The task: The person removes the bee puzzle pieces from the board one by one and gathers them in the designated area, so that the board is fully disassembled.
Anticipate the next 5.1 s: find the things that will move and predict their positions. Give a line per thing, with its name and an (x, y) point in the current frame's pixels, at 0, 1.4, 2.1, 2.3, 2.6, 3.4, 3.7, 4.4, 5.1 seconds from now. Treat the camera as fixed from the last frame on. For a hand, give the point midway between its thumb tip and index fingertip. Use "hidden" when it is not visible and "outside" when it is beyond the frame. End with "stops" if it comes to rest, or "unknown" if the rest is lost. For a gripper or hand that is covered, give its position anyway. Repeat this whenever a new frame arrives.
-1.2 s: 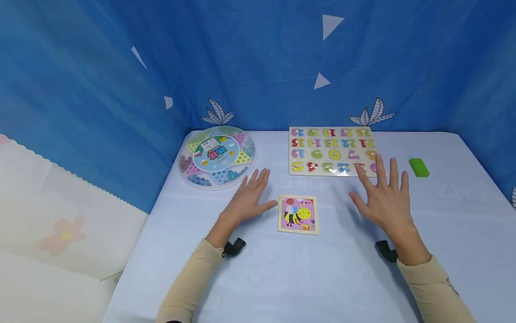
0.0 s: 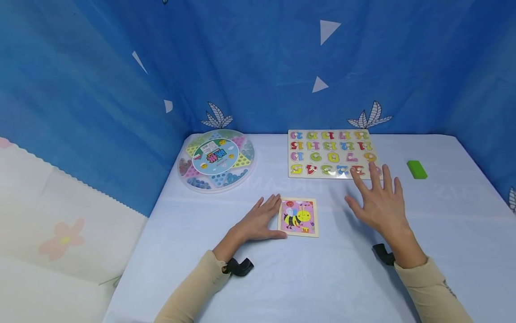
right hand: (353, 186) (298, 207) (284, 208) (284, 208) (285, 209) (286, 208) (285, 208) (287, 208) (294, 206)

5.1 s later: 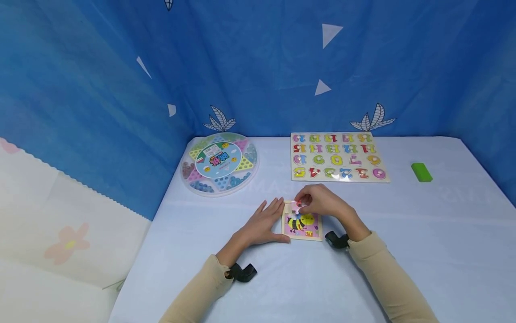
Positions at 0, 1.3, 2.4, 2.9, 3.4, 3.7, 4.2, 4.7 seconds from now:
pink corner puzzle piece with red flower: (297, 206) (330, 204) (334, 204) (334, 204) (334, 204) (333, 206) hidden hidden
right hand: (297, 209) (333, 207) (335, 207) (334, 207) (333, 206) (328, 205) (314, 207) (302, 210)

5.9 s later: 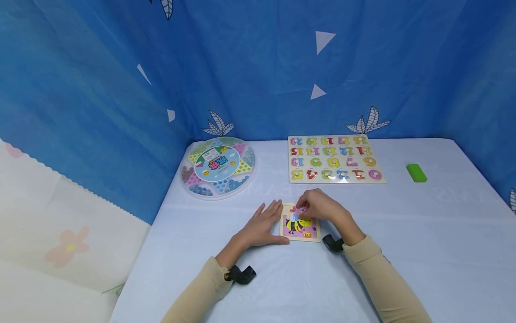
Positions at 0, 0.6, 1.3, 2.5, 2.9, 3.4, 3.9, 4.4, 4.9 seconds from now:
pink edge puzzle piece with wing tip: (300, 211) (300, 210) (299, 210) (299, 210) (304, 209) (313, 209) (324, 207) (334, 205) (343, 204)
right hand: (298, 215) (298, 214) (299, 214) (300, 213) (304, 213) (314, 212) (325, 211) (336, 208) (345, 207)

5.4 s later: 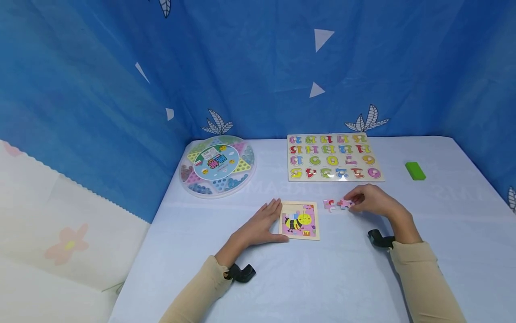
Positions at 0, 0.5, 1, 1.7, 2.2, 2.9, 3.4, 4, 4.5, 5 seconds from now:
right hand: (347, 207) (347, 208) (346, 208) (345, 206) (332, 208) (318, 212) (311, 212) stops

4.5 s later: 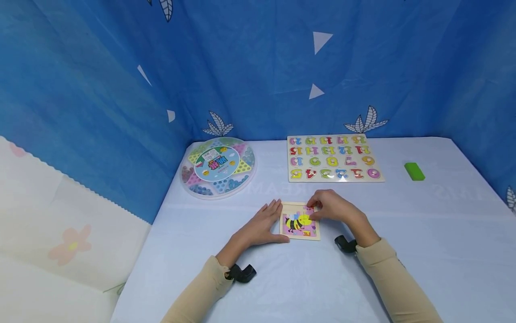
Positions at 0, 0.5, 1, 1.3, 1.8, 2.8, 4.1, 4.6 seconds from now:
pink corner puzzle piece with bee antennae: (309, 210) (309, 211) (308, 211) (309, 211) (311, 211) (313, 209) (347, 205) (360, 205)
right hand: (308, 215) (308, 215) (309, 214) (309, 214) (309, 213) (314, 211) (348, 207) (361, 206)

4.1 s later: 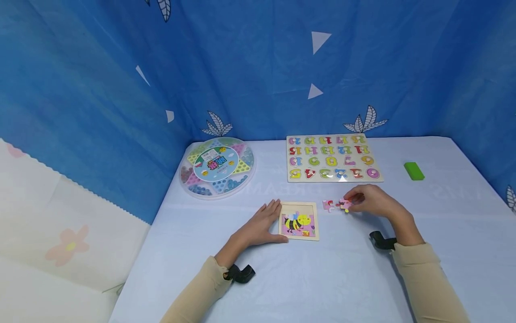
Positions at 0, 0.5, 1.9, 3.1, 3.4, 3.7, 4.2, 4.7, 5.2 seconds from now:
pink corner puzzle piece with bee antennae: (346, 205) (359, 204) (364, 207) hidden hidden hidden (361, 206) stops
right hand: (347, 207) (360, 206) (363, 208) (347, 205) (330, 207) (315, 210) (296, 216) (289, 222) (287, 223)

